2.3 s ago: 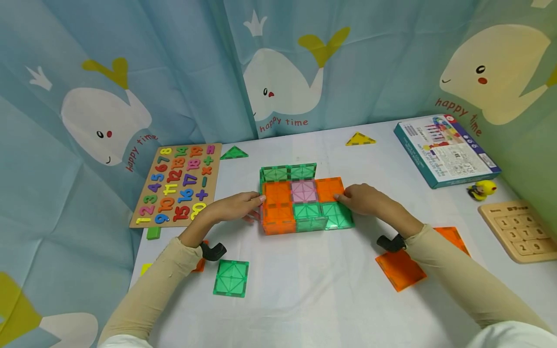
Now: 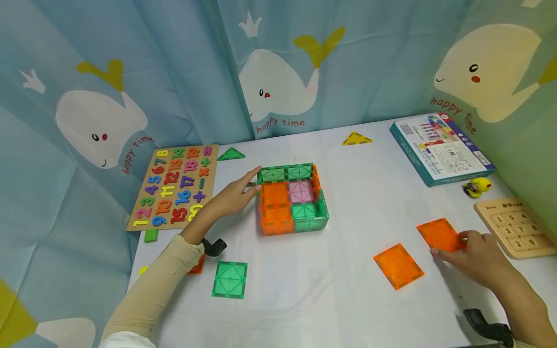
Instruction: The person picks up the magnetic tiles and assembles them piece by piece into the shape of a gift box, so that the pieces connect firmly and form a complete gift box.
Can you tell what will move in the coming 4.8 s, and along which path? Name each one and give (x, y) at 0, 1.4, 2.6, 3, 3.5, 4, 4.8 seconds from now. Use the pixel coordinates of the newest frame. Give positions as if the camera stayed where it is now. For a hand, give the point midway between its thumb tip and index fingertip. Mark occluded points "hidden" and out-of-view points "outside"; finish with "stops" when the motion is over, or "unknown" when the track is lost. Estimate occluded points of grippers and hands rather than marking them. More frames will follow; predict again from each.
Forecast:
orange square tile: (440, 237) (345, 160) (273, 179) stops
orange square tile: (399, 266) (399, 266) (399, 266) (399, 266) (399, 266) (398, 265) (385, 220)

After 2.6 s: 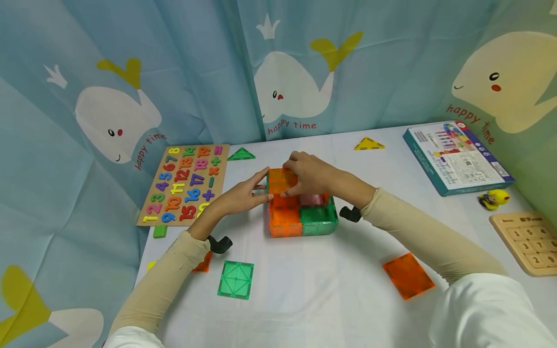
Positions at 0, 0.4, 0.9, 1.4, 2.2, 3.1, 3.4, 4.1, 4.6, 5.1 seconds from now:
orange square tile: (408, 276) (408, 276) (408, 276) (408, 275) (396, 228) (318, 176) (314, 181) stops
left hand: (282, 180) (283, 180) (285, 181) (286, 181) (286, 181) (286, 181) (286, 181) (266, 201) (253, 265) (253, 280)
right hand: (294, 183) (311, 172) (395, 214) (421, 271) (407, 231) (332, 178) (326, 181) stops

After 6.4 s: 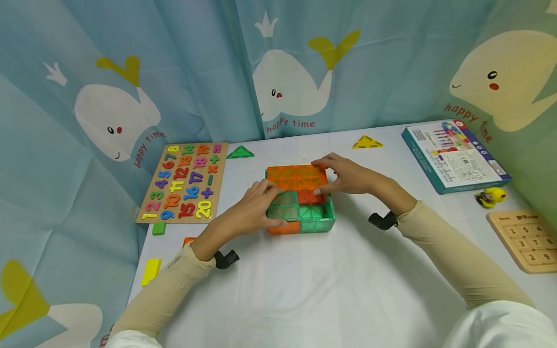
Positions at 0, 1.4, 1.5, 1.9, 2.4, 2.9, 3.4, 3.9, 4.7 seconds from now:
orange square tile: (189, 243) (189, 243) (189, 243) (189, 243) (194, 251) (205, 251) (221, 236) (299, 205) (315, 202)
left hand: (296, 209) (291, 205) (287, 205) (252, 215) (210, 251) (218, 249) (236, 236) (312, 205) (328, 202)

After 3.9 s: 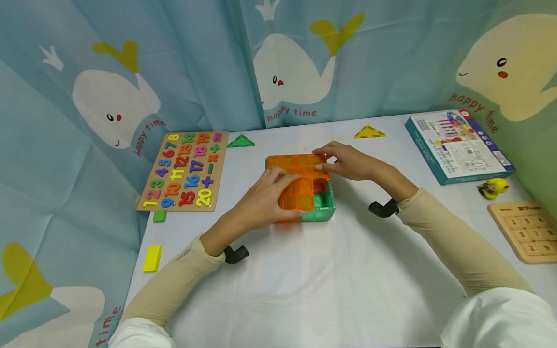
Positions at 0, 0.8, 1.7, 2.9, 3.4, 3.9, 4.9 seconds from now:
orange square tile: (298, 195) (314, 193) stops
green triangle tile: (241, 142) (241, 142) (246, 142) (247, 150) (275, 168) (282, 174) (279, 174)
left hand: (311, 196) (328, 193) (259, 142) (252, 147) (277, 166) (288, 174) (284, 178)
right hand: (326, 162) (326, 161) (333, 162) (332, 163) (333, 162) (333, 162) (381, 134)

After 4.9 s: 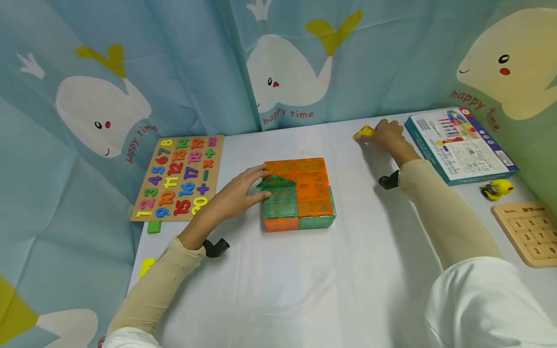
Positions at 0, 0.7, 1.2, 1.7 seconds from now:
yellow triangle tile: (365, 132) (360, 135) (330, 160) hidden
right hand: (381, 134) (378, 133) (350, 160) unknown

